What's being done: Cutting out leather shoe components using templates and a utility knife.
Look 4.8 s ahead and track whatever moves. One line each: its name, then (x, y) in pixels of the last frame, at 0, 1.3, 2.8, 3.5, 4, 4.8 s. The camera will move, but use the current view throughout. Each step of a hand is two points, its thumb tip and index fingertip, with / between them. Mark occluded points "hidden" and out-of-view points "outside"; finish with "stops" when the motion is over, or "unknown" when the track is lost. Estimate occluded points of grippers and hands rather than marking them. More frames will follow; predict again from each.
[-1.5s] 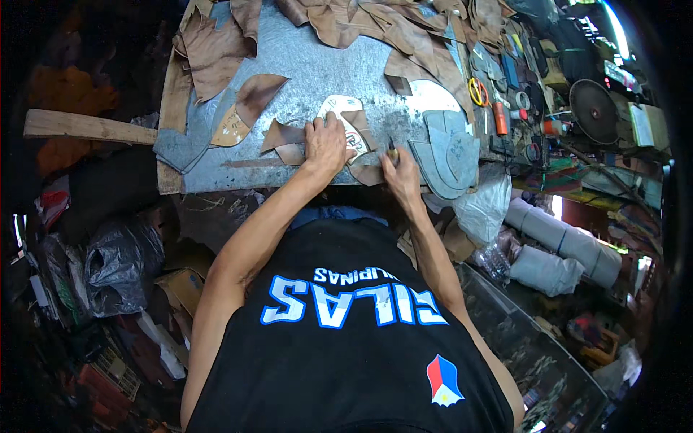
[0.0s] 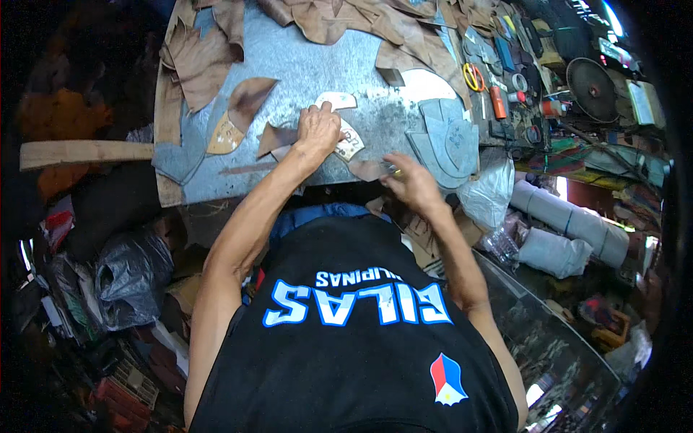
white curved template with handwriting: (342, 130) (332, 31) (378, 96) (381, 92) (375, 92) (369, 101)
utility knife with brass end: (391, 168) (429, 176) (402, 109) (404, 104) (400, 103) (395, 110)
wide jagged brown leather piece: (202, 63) (202, 63) (202, 63) (206, 66) (200, 39) (208, 61)
left hand: (343, 141)/(331, 119) (305, 21)/(308, 21) (271, 65)/(263, 71) (195, 90)/(190, 92) (176, 33)/(167, 26) (195, 61)/(179, 57)
right hand: (387, 178)/(388, 155) (425, 177)/(425, 167) (386, 105)/(387, 110) (389, 101)/(393, 106) (384, 99)/(385, 100) (381, 107)/(381, 108)

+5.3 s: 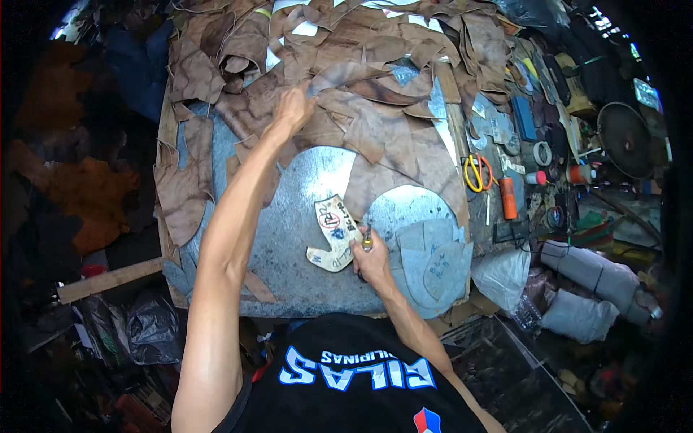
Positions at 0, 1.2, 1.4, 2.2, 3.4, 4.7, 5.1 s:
white curved template with handwriting: (337, 233) (329, 238) (329, 239) (344, 225) (353, 213) (331, 229) (329, 235)
utility knife with brass end: (366, 245) (356, 249) (356, 251) (375, 230) (381, 226) (357, 236) (355, 242)
curved brown leather offcut: hidden hidden hidden hidden hidden (366, 123) (363, 138)
left hand: (315, 97)/(307, 87) (372, 32)/(358, 20) (251, 72)/(244, 40) (52, 306)/(32, 295) (196, 356)/(141, 331) (354, 156)/(343, 153) (336, 165)/(334, 166)
right hand: (352, 241)/(354, 232) (347, 246)/(351, 238) (348, 247)/(352, 240) (359, 229)/(361, 223) (369, 223)/(372, 225) (344, 238)/(344, 238) (342, 243)/(342, 243)

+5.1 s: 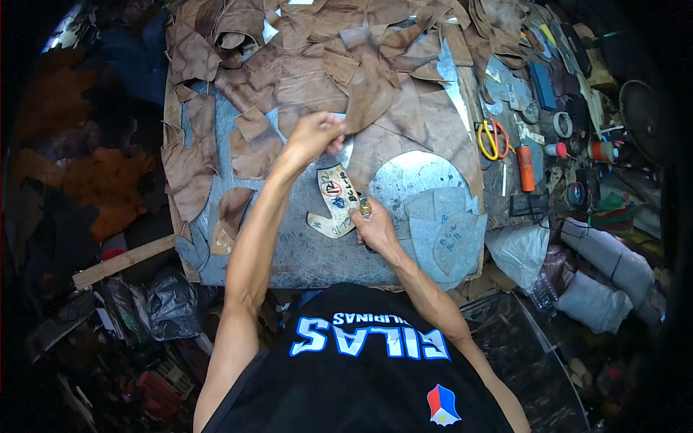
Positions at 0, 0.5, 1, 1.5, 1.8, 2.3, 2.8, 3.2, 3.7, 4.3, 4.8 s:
white curved template with handwriting: (338, 201) (357, 190) (347, 198) (341, 204) (330, 205) (359, 189) (362, 189) (359, 188) (355, 188) (348, 191) (406, 160)
utility knife with brass end: (365, 208) (388, 200) (375, 199) (368, 204) (359, 206) (389, 198) (390, 197) (388, 197) (385, 195) (380, 199) (434, 189)
rounded brown leather piece: (254, 152) (254, 152) (254, 152) (254, 152) (254, 152) (254, 152) (254, 152) (254, 152) (263, 156) (261, 181) (252, 175)
curved brown leather offcut: (368, 100) (296, 192) (299, 193) (493, 83) hidden hidden hidden hidden hidden hidden hidden
left hand: (342, 129)/(340, 130) (288, 227)/(292, 222) (289, 192)/(293, 162) (473, 83)/(467, 58) (404, 142)/(402, 120) (193, 144)/(194, 144) (265, 124)/(253, 118) (268, 126)/(254, 114) (263, 128)/(265, 123) (264, 150)/(265, 149) (259, 101)/(261, 96)
right hand: (351, 210)/(351, 210) (369, 199)/(372, 199) (361, 199)/(363, 200) (355, 199)/(359, 201) (350, 203)/(353, 203) (374, 193)/(377, 194) (373, 192)/(379, 192) (372, 191)/(375, 193) (366, 193)/(371, 190) (362, 197)/(367, 192) (421, 171)/(421, 167)

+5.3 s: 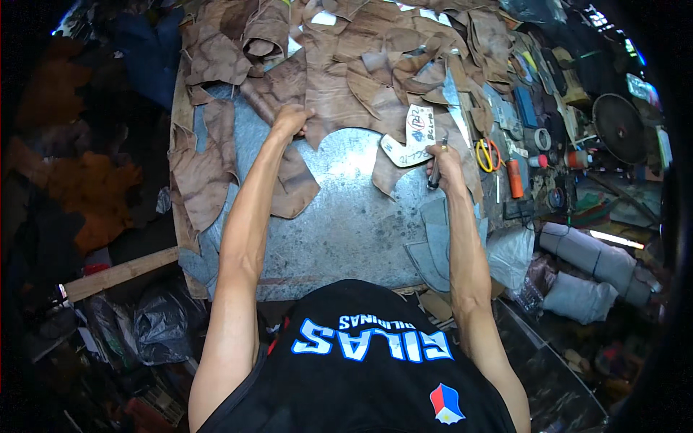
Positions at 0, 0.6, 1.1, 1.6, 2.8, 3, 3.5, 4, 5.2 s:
white curved template with handwriting: (416, 137) (455, 204) (442, 259) (442, 260) (440, 263) (425, 278) (438, 263) (393, 188) (385, 245)
utility knife with brass end: (440, 160) (483, 221) (473, 272) (471, 277) (459, 285) (450, 291) (457, 288) (411, 155) (415, 262)
large irregular brown leather sheet: (374, 114) (375, 190) (370, 221) (367, 220) (369, 215) (364, 210) (360, 219) (375, 219) (394, 166)
left hand: (314, 108)/(310, 112) (329, 215)/(314, 223) (321, 237)/(306, 251) (294, 218)/(296, 224) (326, 210)/(328, 201) (314, 201)/(312, 189) (302, 221)/(297, 192) (313, 221)/(331, 204) (413, 115)/(424, 107)
right hand: (429, 147)/(428, 148) (473, 215)/(473, 210) (460, 265)/(462, 265) (460, 267)/(462, 267) (454, 271)/(456, 270) (440, 284)/(442, 283) (450, 275)/(449, 270) (415, 168)/(408, 154) (401, 256)/(402, 255)

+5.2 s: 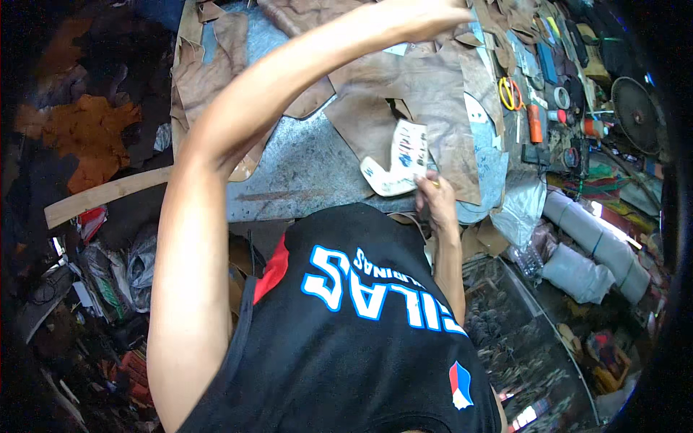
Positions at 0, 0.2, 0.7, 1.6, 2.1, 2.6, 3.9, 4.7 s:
white curved template with handwriting: (404, 160) (453, 177) (431, 136) (356, 133) (347, 148) stops
utility knife with brass end: (432, 186) (477, 211) (467, 130) (383, 154) (374, 178) (393, 137) (481, 115) (378, 187)
large irregular brown leather sheet: (417, 81) (407, 82) (407, 82) (397, 79) (396, 86) stops
rounded brown leather piece: (309, 100) (309, 100) (309, 100) (309, 100) (309, 100) (309, 100) (270, 13) (310, 25)
left hand: (446, 22)/(456, 19) (363, 96)/(370, 78) (391, 186)/(395, 153) (359, 194)/(359, 185) (344, 180)/(333, 160) (334, 132)/(329, 109) (256, 30)/(227, 12) (340, 161)/(334, 130)
right hand: (419, 177)/(418, 177) (467, 195)/(467, 189) (460, 129)/(451, 115) (383, 157)/(385, 131) (372, 181)/(370, 150) (389, 144)/(394, 120) (469, 118)/(471, 124) (375, 188)/(377, 162)

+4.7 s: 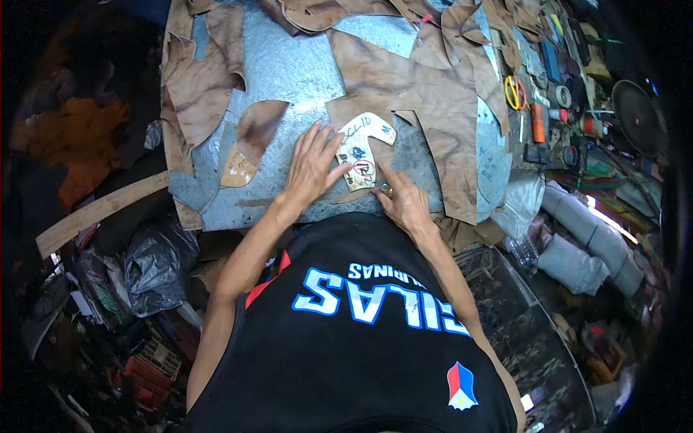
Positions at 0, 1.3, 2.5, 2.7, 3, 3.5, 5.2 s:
white curved template with handwriting: (357, 148) (427, 160) (350, 151) (359, 139) (361, 137) (354, 132) (493, 159)
utility knife with brass end: (384, 189) (431, 195) (347, 140) (400, 161) (386, 164) (379, 160) (450, 195)
left hand: (346, 164)/(339, 132) (380, 151)/(378, 120) (333, 160)/(330, 146) (341, 164)/(345, 129) (343, 173)/(346, 133) (346, 172)/(339, 137) (363, 147)/(356, 116)
right hand: (381, 191)/(383, 165) (430, 176)/(430, 177) (364, 135)/(349, 124) (392, 164)/(388, 141) (383, 170)/(380, 138) (382, 167)/(372, 133) (465, 165)/(458, 165)

